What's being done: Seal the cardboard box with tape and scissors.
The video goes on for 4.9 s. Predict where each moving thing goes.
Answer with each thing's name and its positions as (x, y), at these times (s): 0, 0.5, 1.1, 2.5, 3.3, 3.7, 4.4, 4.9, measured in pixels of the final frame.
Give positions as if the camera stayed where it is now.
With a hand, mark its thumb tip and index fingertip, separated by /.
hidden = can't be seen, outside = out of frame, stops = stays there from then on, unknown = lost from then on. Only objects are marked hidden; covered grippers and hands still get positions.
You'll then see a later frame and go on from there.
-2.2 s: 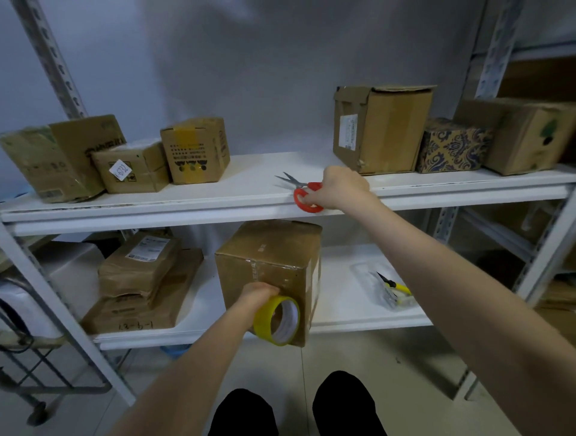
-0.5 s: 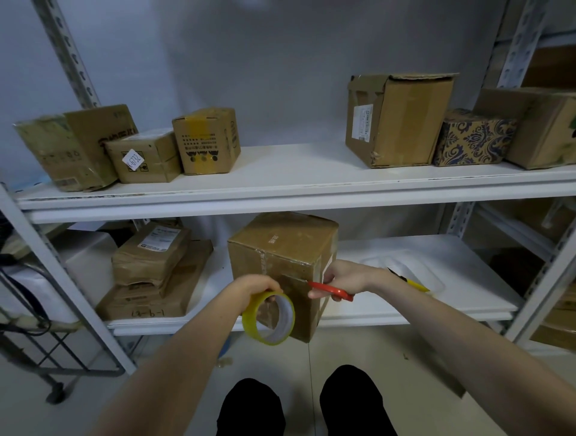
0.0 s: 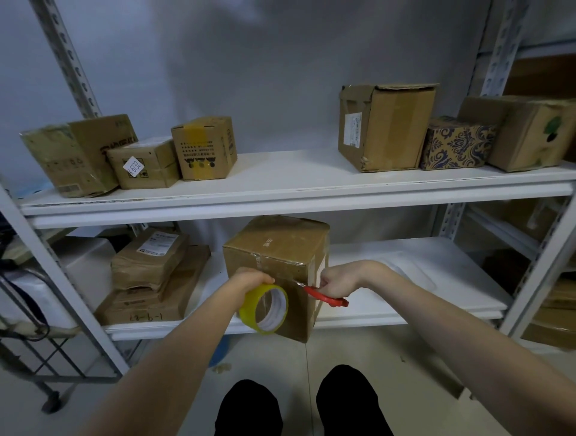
red-handled scissors: (317, 294) (304, 189) (307, 180) stops
yellow tape roll: (264, 308) (264, 302) (252, 290) (254, 276) (231, 198) (219, 216) (234, 226) (227, 227)
left hand: (276, 284)/(268, 283) (278, 275)/(272, 273) (261, 262)/(262, 261) (257, 249)/(258, 248) (220, 192)/(216, 205) (218, 191)/(189, 207) (214, 212)/(215, 232) (237, 277)/(226, 266)
right hand: (308, 294)/(320, 299) (298, 192)/(313, 189) (279, 204)/(278, 202) (261, 243)/(266, 249) (246, 167)/(248, 177) (252, 179)/(255, 179) (266, 217)/(263, 216) (289, 282)/(291, 251)

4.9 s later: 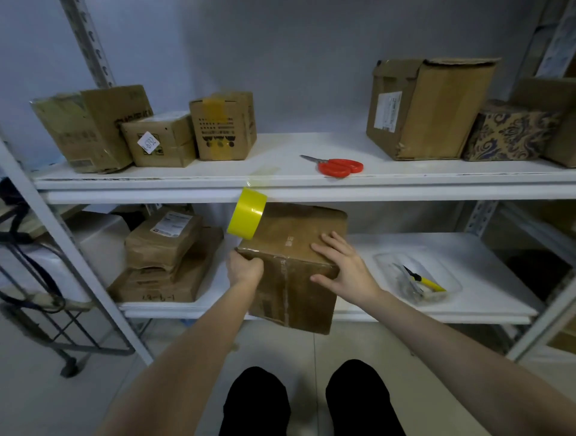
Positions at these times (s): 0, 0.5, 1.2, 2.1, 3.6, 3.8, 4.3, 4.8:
cardboard box with 1314 label: (292, 267) (321, 265) (333, 269) (328, 280) (333, 271) (329, 269) (334, 269) (332, 273)
left hand: (255, 266)/(244, 254) (271, 263)/(276, 241) (289, 254)/(293, 239) (285, 274)/(283, 280) (302, 253)/(291, 242) (295, 249)/(290, 245) (219, 236)/(221, 236) (250, 184)/(241, 192)
right hand: (310, 275)/(313, 243) (343, 294)/(375, 247) (370, 235)/(382, 229) (382, 282)/(367, 267) (372, 249)/(374, 235) (366, 248)/(368, 231) (287, 277)/(287, 270) (307, 258)/(301, 254)

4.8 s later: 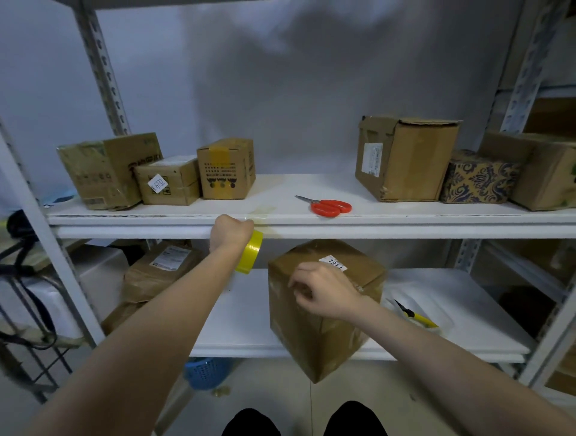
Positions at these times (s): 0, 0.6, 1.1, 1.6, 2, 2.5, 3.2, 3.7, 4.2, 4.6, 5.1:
yellow tape roll: (249, 252) (246, 240) (256, 228) (260, 221) (267, 305) (289, 303) (283, 333) (286, 323) (287, 329) (287, 329) (297, 319)
cardboard box with 1314 label: (324, 310) (324, 310) (324, 310) (324, 310) (324, 310) (324, 310) (324, 310) (324, 310) (324, 302) (325, 301) (320, 294)
left hand: (248, 220)/(239, 228) (241, 211)/(230, 212) (246, 202)/(240, 202) (258, 195)/(249, 195) (288, 278)/(275, 279) (312, 272)/(308, 276) (309, 304)/(304, 313) (309, 292)/(302, 287) (315, 310)/(299, 295) (318, 301)/(308, 275) (321, 292)/(304, 266)
right hand: (299, 290)/(293, 286) (277, 223)/(268, 211) (270, 198)/(265, 203) (272, 179)/(270, 178) (306, 279)/(310, 274) (342, 270)/(315, 314) (336, 287)/(341, 281) (329, 272)/(330, 267) (325, 280)/(335, 252) (322, 287)/(324, 287) (318, 282)/(317, 273)

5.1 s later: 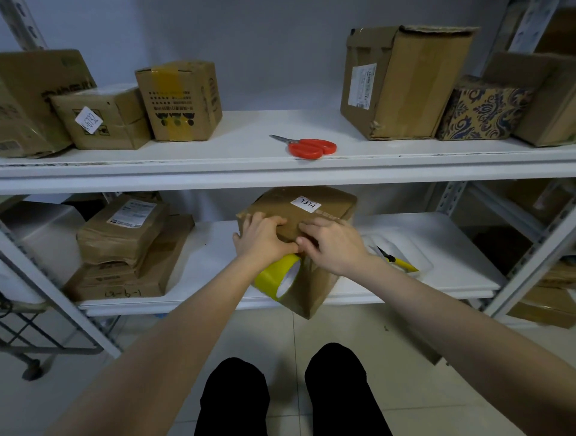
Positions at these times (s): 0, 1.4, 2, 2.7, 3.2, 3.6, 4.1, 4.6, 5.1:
red-handled scissors: (306, 147) (306, 147) (297, 146) (324, 197) (365, 284) (351, 275) (343, 272) (347, 261) (335, 272)
yellow tape roll: (277, 275) (299, 282) (299, 282) (299, 281) (293, 281) (293, 282) (282, 282) (269, 294) (274, 294)
cardboard box with 1314 label: (301, 249) (296, 241) (299, 245) (312, 241) stops
left hand: (303, 246)/(284, 218) (276, 238)/(282, 224) (280, 239)/(284, 221) (306, 259)/(300, 260) (303, 253)/(298, 256) (304, 257)/(297, 258) (297, 259)/(293, 256) (297, 267)/(293, 266) (290, 262)/(291, 271)
right hand: (299, 235)/(299, 225) (303, 263)/(316, 233) (302, 147)/(303, 143) (313, 204)/(321, 216) (353, 276)/(367, 297) (335, 271)/(354, 286) (327, 267)/(345, 284) (332, 259)/(346, 273) (312, 266)/(340, 283)

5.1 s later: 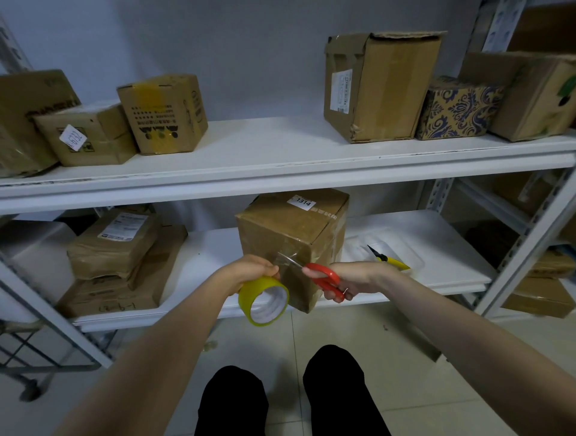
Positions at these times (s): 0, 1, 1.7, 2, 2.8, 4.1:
red-handled scissors: (317, 276) (321, 264) (282, 145) (279, 151) stops
yellow tape roll: (264, 300) (248, 300) (250, 278) (241, 279) (249, 289) (254, 275)
cardboard box with 1314 label: (293, 245) (293, 245) (293, 245) (293, 245) (282, 253) (286, 253)
left hand: (279, 268)/(280, 277) (271, 273)/(266, 271) (269, 246)/(269, 253) (260, 249)/(258, 253) (264, 256)/(266, 264) (259, 261)/(258, 246)
right hand: (298, 270)/(327, 286) (305, 269)/(329, 278) (276, 151)/(300, 142) (276, 151)/(272, 146) (296, 253)/(297, 221) (258, 230)/(260, 238)

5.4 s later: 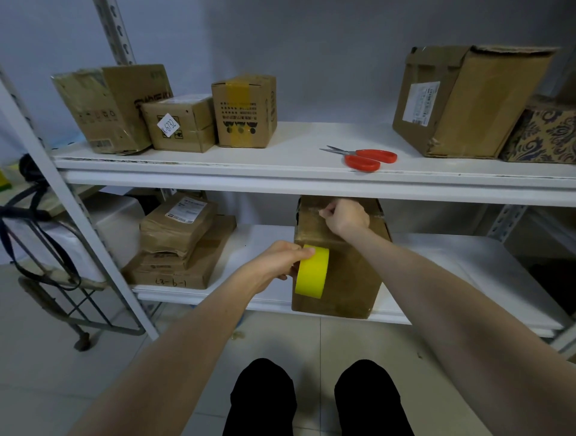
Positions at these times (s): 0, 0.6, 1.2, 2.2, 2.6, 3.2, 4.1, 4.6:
red-handled scissors: (363, 157) (363, 157) (363, 157) (363, 157) (363, 157) (363, 157) (359, 156) (353, 166)
yellow tape roll: (311, 271) (318, 276) (312, 278) (293, 276) (284, 281) (289, 299) (294, 294) (294, 294)
left hand: (314, 246)/(309, 261) (315, 240)/(293, 229) (315, 242)/(312, 229) (305, 248)/(294, 259) (298, 260)/(288, 266) (301, 270)/(290, 268) (297, 256)/(289, 263) (305, 264)/(294, 267)
right hand: (322, 209)/(326, 213) (330, 212)/(330, 210) (320, 227)/(312, 215) (322, 237)/(318, 224) (304, 250)/(310, 235) (294, 253)/(312, 224) (367, 149)/(370, 143) (335, 163)/(365, 176)

